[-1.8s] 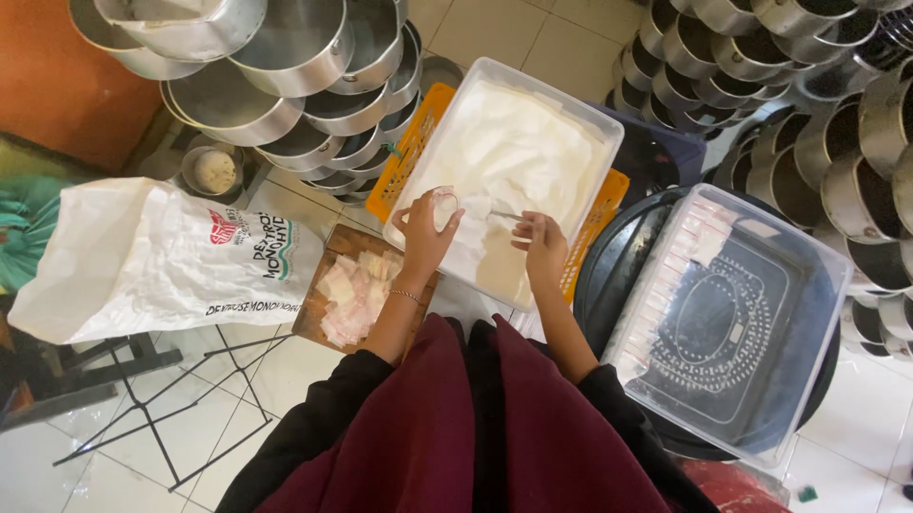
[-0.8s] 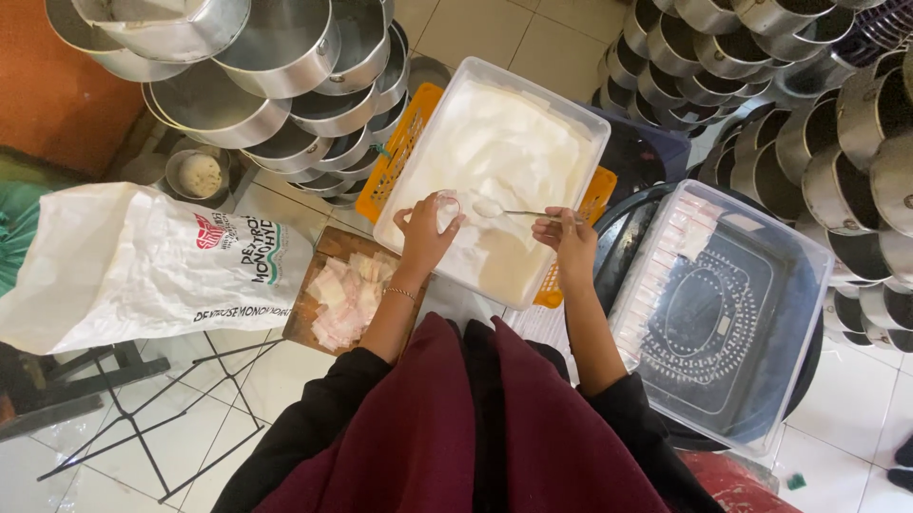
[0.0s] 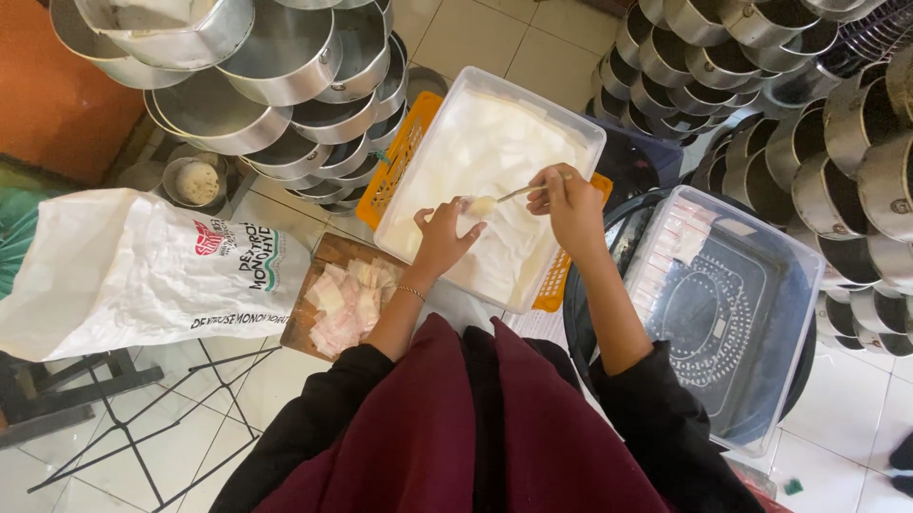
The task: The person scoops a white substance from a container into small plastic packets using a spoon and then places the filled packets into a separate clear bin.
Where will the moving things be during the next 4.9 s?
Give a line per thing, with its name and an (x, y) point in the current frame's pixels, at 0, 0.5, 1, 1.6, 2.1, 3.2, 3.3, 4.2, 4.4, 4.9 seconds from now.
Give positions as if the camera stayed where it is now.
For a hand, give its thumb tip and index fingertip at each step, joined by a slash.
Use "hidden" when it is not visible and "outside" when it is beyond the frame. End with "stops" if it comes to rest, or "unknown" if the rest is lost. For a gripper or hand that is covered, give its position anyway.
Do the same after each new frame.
metal spoon: (514, 194) (491, 198) (542, 216) (515, 212) (528, 207) (496, 201) (492, 204) (529, 255) (533, 258) hidden
small clear plastic packet: (468, 214) (473, 214) (448, 207) (432, 212) (450, 214) (474, 222) (474, 222) (480, 222) (495, 231) (496, 236)
left hand: (485, 226)/(471, 202) (490, 226)/(474, 200) (465, 214)/(454, 194) (450, 217)/(439, 199) (466, 222)/(456, 204) (490, 233)/(476, 211) (489, 234)/(476, 209) (493, 234)/(482, 212) (507, 245)/(496, 220) (495, 248)/(498, 223)
right hand: (554, 168)/(538, 182) (504, 183)/(502, 185) (568, 202)/(555, 213) (547, 211)/(531, 210) (578, 202)/(555, 205) (518, 167)/(512, 183) (508, 176)/(506, 189) (559, 276)/(563, 270) (537, 266)/(547, 259) (503, 238)/(511, 236)

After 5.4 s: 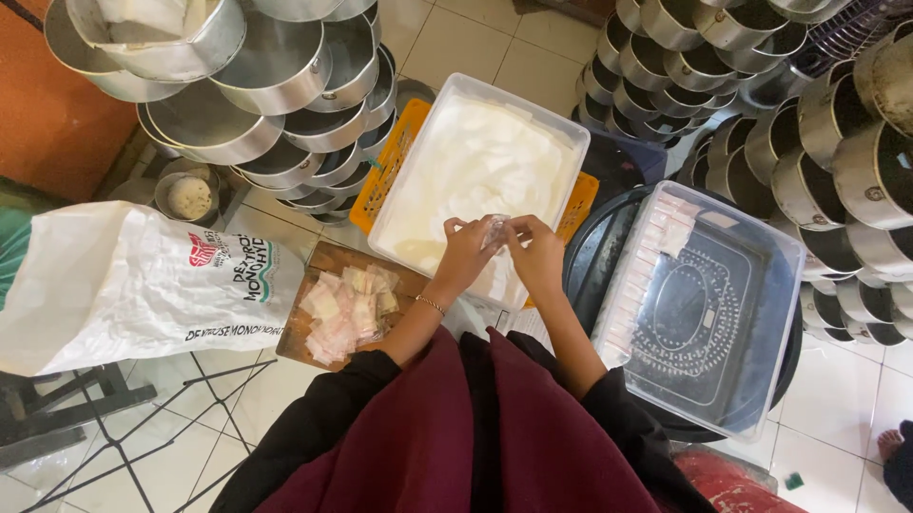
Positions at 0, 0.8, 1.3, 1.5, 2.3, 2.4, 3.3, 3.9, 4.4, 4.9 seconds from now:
small clear plastic packet: (496, 232) (499, 226) (502, 227) (502, 225) (496, 237) (497, 235) (514, 239) (617, 262) (674, 263) (654, 241)
left hand: (500, 243)/(500, 219) (496, 221)/(494, 217) (503, 221)/(502, 219) (497, 217)/(494, 219) (495, 219)/(490, 212) (495, 218)/(491, 212) (510, 222)/(509, 225) (611, 262)/(609, 253) (659, 255)/(653, 246) (645, 253)/(651, 233)
right hand: (508, 228)/(511, 226) (516, 222)/(515, 220) (518, 222)/(516, 223) (519, 223)/(518, 225) (515, 227)/(513, 230) (515, 228)/(512, 231) (523, 236)/(517, 227) (637, 264)/(633, 261) (689, 275)/(686, 274) (664, 247)/(667, 248)

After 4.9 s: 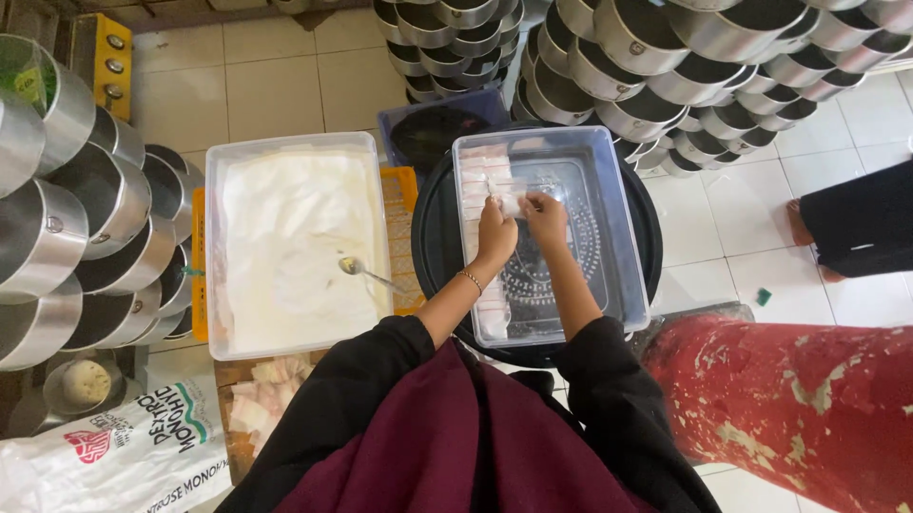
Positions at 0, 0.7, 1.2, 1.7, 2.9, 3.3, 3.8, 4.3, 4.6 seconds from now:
left hand: (505, 217)/(501, 195) (505, 230)/(501, 206) (507, 236)/(502, 208) (515, 242)/(508, 215) (216, 316)/(210, 300) outside/(100, 506) outside (253, 463)/(251, 464) (260, 443)/(256, 444)
right hand: (521, 200)/(527, 197) (504, 190)/(514, 182) (509, 189)/(515, 188) (507, 187)/(514, 181) (441, 182)/(438, 169) (153, 419)/(145, 416) (228, 461)/(221, 467) (273, 416)/(274, 413) (256, 428)/(255, 416)

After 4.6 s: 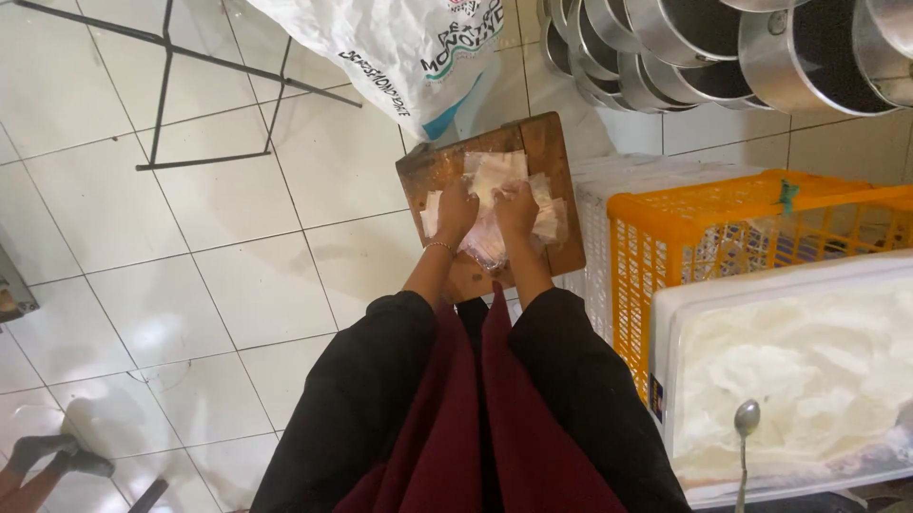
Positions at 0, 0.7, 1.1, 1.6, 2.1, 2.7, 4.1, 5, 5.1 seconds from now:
small clear plastic packet: hidden hidden (487, 202) (497, 222) (696, 366) outside (737, 498) (728, 503) (729, 505)
left hand: (474, 194)/(470, 185) (477, 196)/(467, 187) (471, 191)/(468, 183) (494, 211)/(486, 201) (684, 357)/(672, 332) outside/(759, 489) (730, 481)/(729, 468) (738, 507)/(730, 493) (735, 508)/(729, 493)
right hand: (494, 190)/(508, 186) (503, 189)/(502, 189) (499, 192)/(515, 184) (509, 233)/(505, 224) (715, 410)/(732, 393) outside outside outside outside

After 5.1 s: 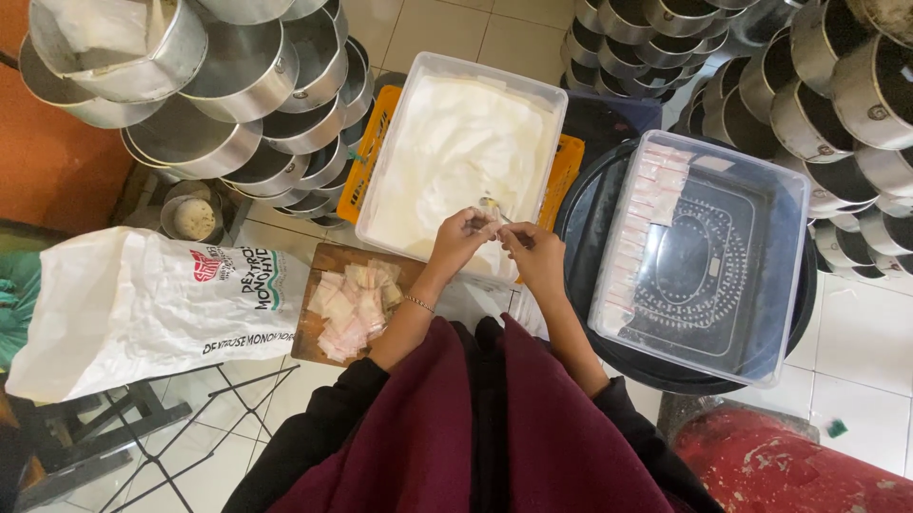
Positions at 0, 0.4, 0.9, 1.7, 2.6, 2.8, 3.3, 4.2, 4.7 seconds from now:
metal spoon: (504, 218) (504, 218) (504, 218) hidden hidden hidden (514, 225) (485, 191) (495, 197)
small clear plastic packet: (491, 228) (492, 224) (489, 230) (487, 216) (478, 215) (476, 217) (457, 221) (409, 223) (420, 214)
left hand: (494, 225)/(493, 224) (495, 227)/(493, 226) (492, 228)/(494, 227) (488, 235)/(479, 190) (494, 234)/(480, 210) (493, 231)/(479, 212) (474, 225)/(464, 212) (425, 222)/(416, 211) (433, 214)/(422, 207)
right hand: (505, 230)/(503, 228) (503, 235)/(504, 221) (504, 236)/(504, 227) (505, 222)/(502, 213) (497, 223)/(486, 211) (496, 221)/(486, 210) (530, 241)/(547, 224) (505, 182)/(498, 181) (536, 187)/(518, 194)

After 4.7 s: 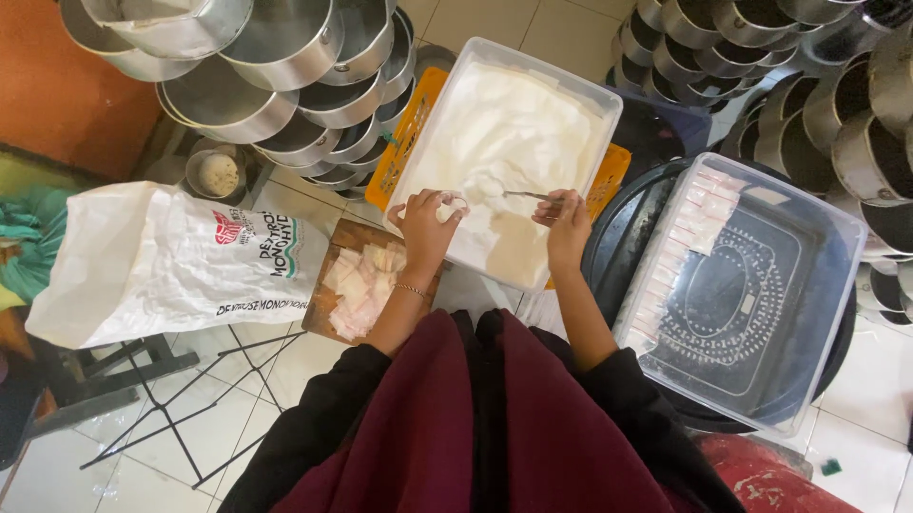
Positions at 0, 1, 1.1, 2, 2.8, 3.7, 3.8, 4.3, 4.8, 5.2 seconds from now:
metal spoon: (526, 195) (563, 179) (558, 178) hidden hidden hidden (501, 173) (527, 199) (522, 201) (553, 188)
small clear plastic packet: (449, 208) (495, 195) (493, 195) (492, 203) (487, 188) (487, 187) (482, 185) (434, 175) (430, 184) (463, 192)
left hand: (463, 209)/(453, 201) (507, 202)/(499, 191) (507, 204)/(499, 192) (517, 213)/(503, 195) (500, 201)/(496, 176) (508, 201)/(492, 177) (507, 201)/(489, 178) (463, 181)/(442, 163) (457, 188)/(437, 170) (483, 201)/(465, 180)
right hand: (574, 192)/(553, 197) (626, 153)/(600, 172) (614, 148)/(594, 170) (493, 193)/(493, 178) (496, 176)/(506, 173) (499, 174)/(506, 167) (508, 170)/(516, 167) (565, 190)/(550, 201) (566, 196)/(549, 203) (617, 182)/(593, 193)

